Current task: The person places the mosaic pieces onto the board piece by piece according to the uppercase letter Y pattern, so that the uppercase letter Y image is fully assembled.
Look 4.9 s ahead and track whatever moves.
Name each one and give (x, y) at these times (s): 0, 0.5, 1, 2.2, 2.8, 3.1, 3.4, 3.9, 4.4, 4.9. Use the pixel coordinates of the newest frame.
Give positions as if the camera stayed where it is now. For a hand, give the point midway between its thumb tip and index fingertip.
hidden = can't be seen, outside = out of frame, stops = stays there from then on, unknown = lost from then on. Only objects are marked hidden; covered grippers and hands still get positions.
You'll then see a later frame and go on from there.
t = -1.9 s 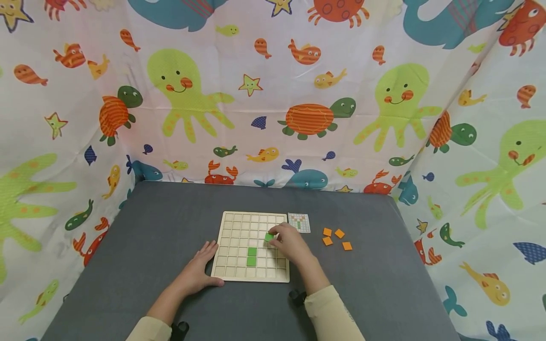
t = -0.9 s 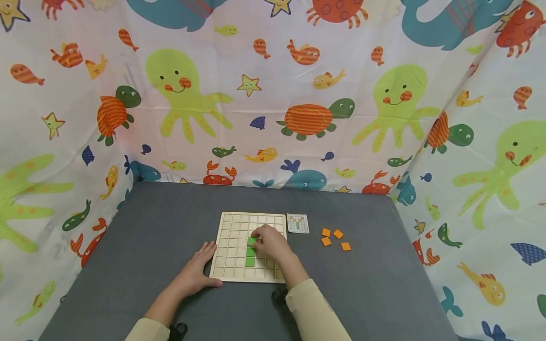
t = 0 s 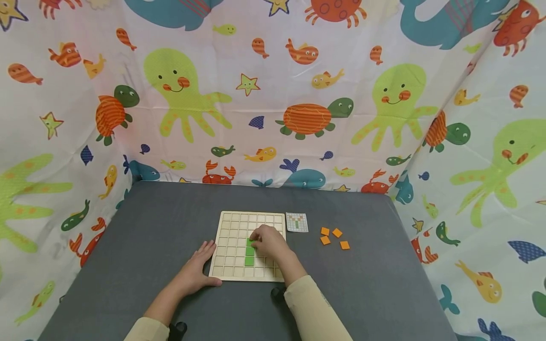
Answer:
orange square tile: (345, 244) (345, 244) (345, 244) (345, 244) (345, 244) (345, 244) (345, 244) (344, 245) (339, 240) (326, 234)
right hand: (253, 241) (260, 237) (280, 233) (324, 231) (335, 235) (339, 237) (343, 241) (346, 245) (339, 239) (327, 233)

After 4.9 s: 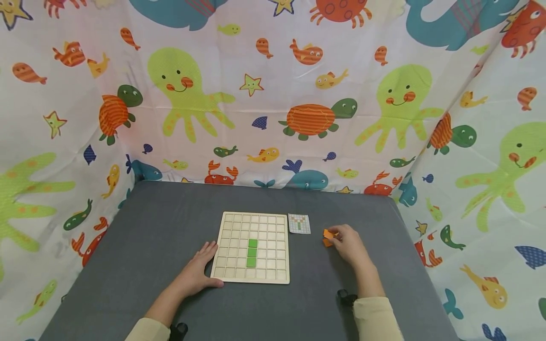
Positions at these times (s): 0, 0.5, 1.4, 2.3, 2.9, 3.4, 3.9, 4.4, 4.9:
orange square tile: (329, 236) (315, 232) (297, 228) (284, 228) (270, 228) (262, 228) (254, 228) (244, 225) (238, 226)
right hand: (330, 235) (316, 232) (297, 227) (284, 228) (271, 228) (262, 227) (255, 227) (246, 224) (241, 224)

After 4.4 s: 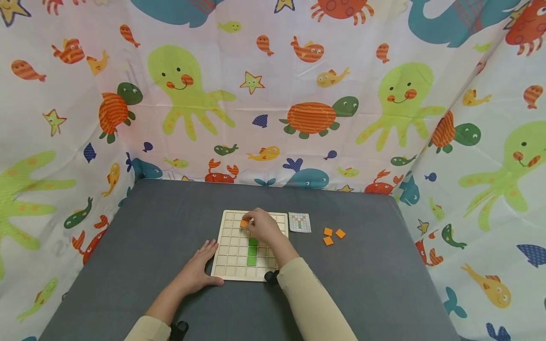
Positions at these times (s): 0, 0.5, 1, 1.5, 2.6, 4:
right hand: (246, 222) (241, 223) (239, 223) (239, 223) (256, 217) (294, 219)

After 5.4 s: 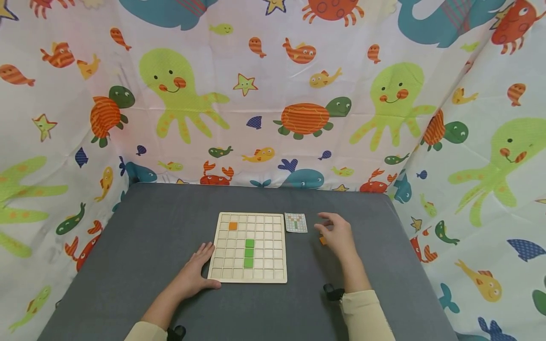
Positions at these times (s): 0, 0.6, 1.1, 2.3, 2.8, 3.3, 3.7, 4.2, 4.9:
orange square tile: hidden hidden (336, 232) (328, 223) (317, 223) (305, 222) (297, 222) (286, 223) (274, 224)
right hand: (318, 220) (331, 221) (336, 227) (330, 223) (319, 223) (307, 222) (299, 222) (288, 223) (275, 225)

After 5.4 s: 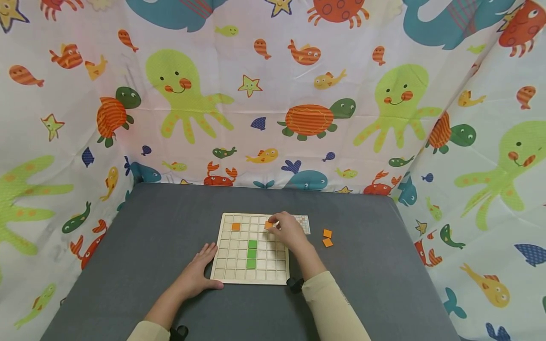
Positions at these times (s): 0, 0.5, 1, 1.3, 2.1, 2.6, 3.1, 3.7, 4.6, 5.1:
orange square tile: (269, 224) (259, 226) (249, 229) (246, 231) (243, 235) stops
right hand: (270, 225) (261, 226) (250, 228) (247, 231) (246, 234) (253, 227) (276, 224) (309, 228) (330, 243) (328, 243)

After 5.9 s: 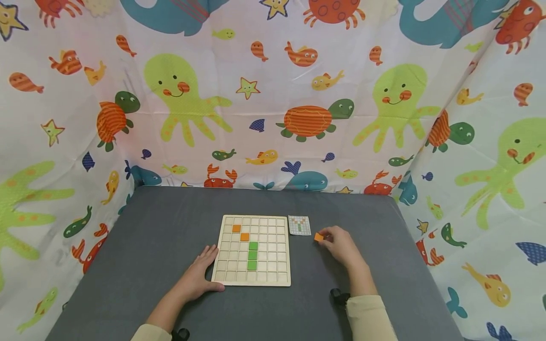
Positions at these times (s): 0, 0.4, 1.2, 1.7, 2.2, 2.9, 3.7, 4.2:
orange square tile: (319, 238) (311, 234) (293, 232) (283, 231) (275, 231) (266, 235) stops
right hand: (321, 238) (313, 235) (295, 232) (285, 231) (277, 230) (268, 234) (264, 238) (271, 230)

